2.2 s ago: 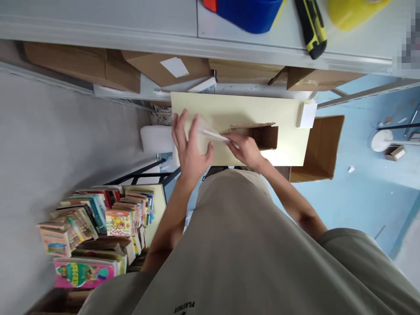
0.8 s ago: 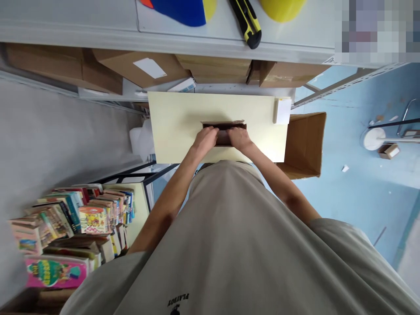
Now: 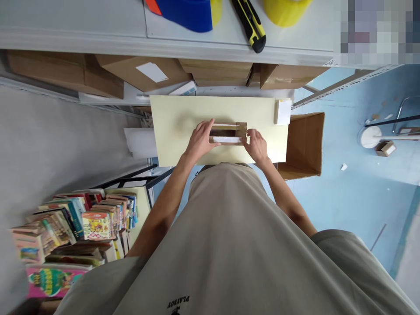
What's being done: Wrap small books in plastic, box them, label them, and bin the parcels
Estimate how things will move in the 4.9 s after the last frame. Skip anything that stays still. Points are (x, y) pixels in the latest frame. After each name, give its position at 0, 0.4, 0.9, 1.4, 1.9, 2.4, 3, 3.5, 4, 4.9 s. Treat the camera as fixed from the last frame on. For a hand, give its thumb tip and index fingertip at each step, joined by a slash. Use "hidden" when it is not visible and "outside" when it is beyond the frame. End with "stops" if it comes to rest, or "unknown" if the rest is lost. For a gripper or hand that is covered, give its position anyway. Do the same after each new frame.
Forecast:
orange and blue tape dispenser: (185, 13) (185, 13) (185, 13) outside (216, 115) (222, 137) (215, 150) (214, 152) (215, 139) (211, 135)
left hand: (220, 144)/(217, 122) (210, 137)/(216, 137) (206, 122)/(213, 121) (178, 26)/(192, 23) (209, 137)/(207, 136) (210, 138)/(209, 131) (199, 137)/(203, 141) (200, 142)/(202, 147) (198, 129)/(198, 135) (216, 135)/(210, 128)
right hand: (243, 139)/(244, 132) (246, 139)/(239, 134) (241, 126)/(235, 118) (184, 9)/outside (212, 128)/(217, 124) (216, 149)/(223, 142) (217, 164)/(225, 154) (203, 159)/(224, 157) (202, 147)/(226, 146) (198, 141)/(218, 135)

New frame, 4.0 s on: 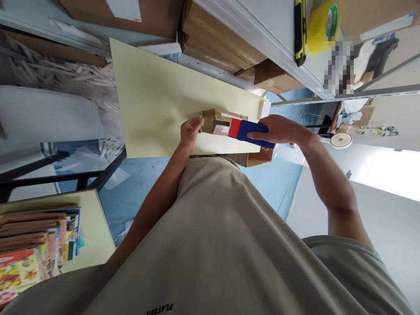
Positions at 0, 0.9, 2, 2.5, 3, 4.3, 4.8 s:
small cardboard box with white stickers: (222, 123) (222, 123) (226, 125) (221, 126) (216, 127) (212, 127) (215, 115)
orange and blue tape dispenser: (251, 132) (239, 126) (266, 128) (266, 128) (251, 131) hidden hidden
left hand: (207, 115)/(201, 122) (217, 124)/(207, 115) (220, 130)/(218, 122) (216, 133)/(213, 121) (215, 121)/(204, 120) (207, 122)/(200, 128) (201, 123)/(200, 117)
right hand: (246, 139)/(260, 139) (228, 132)/(243, 127) (260, 127)/(271, 127) (261, 130)/(267, 130) (251, 135)/(252, 133) unknown

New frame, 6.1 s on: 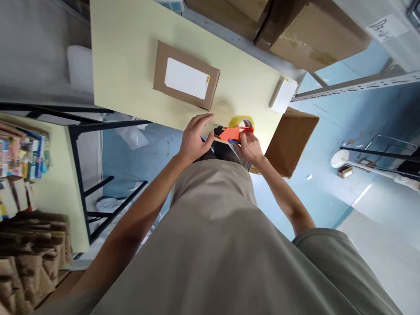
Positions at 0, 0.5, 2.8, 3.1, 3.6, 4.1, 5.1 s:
small cardboard box with white stickers: (186, 76) (186, 76) (190, 78) (194, 81) (195, 77) (187, 79) (193, 86)
orange and blue tape dispenser: (234, 131) (235, 138) (218, 133) (235, 134) (239, 98) (231, 105) (215, 120)
left hand: (216, 132)/(217, 117) (217, 138)/(216, 140) (195, 93)/(191, 95) (199, 95)/(192, 98) (201, 97)/(186, 86) (213, 82)/(187, 55) (211, 114)/(214, 99)
right hand: (229, 143)/(234, 137) (230, 151)/(235, 141) (212, 141)/(218, 135) (230, 141)/(235, 134) (234, 106)/(236, 98) unknown

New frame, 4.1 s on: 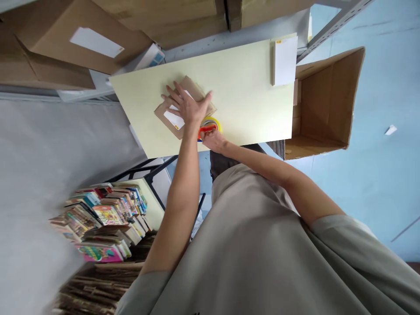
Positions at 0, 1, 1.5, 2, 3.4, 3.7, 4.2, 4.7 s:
small cardboard box with white stickers: (182, 108) (186, 114) (188, 120) (184, 120) (158, 132) (180, 123) (187, 119) (190, 122)
orange and blue tape dispenser: (231, 105) (223, 127) (245, 110) (227, 101) outside outside stops
left hand: (205, 95)/(176, 87) (216, 124)/(213, 110) (216, 133)/(217, 124) (215, 135)/(217, 129) (161, 118)/(163, 99) (193, 137)/(194, 121) (205, 146)/(203, 125) (190, 92)/(179, 83)

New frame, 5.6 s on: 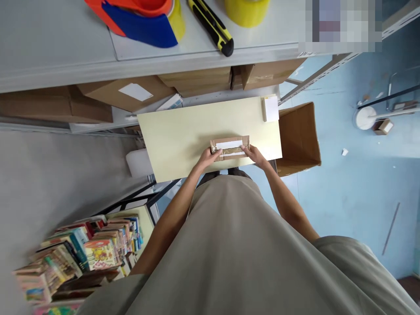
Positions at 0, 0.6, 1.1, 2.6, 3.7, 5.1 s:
small cardboard box with white stickers: (230, 148) (232, 135) stops
white adhesive label: hidden hidden (271, 106) (282, 112) (277, 151) (193, 144)
left hand: (221, 149)/(220, 149) (216, 153)/(215, 138) (219, 141)/(216, 126) (264, 127)/(262, 112) (271, 128)/(268, 122) (196, 152)/(197, 155)
right hand: (241, 145)/(241, 150) (247, 149)/(249, 134) (269, 122)/(263, 115) (288, 113)/(280, 115) (283, 148)/(281, 150) (190, 156)/(195, 157)

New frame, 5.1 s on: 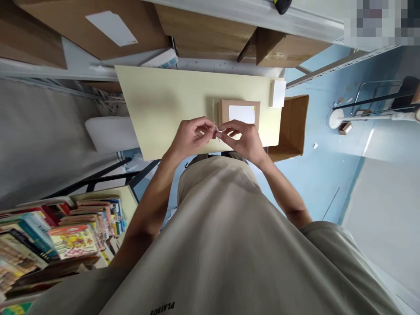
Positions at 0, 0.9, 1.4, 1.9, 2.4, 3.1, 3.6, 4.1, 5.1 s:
white adhesive label: (215, 118) (210, 130) (224, 118) (239, 123) (248, 128) (244, 118) (239, 114) stops
right hand: (215, 132)/(215, 134) (218, 137)/(221, 141) (231, 135)/(230, 137) (252, 124)/(245, 125) (260, 131)/(257, 135) (259, 113)/(258, 121) (251, 111)/(250, 116) (250, 110)/(250, 116) (233, 126)/(228, 120)

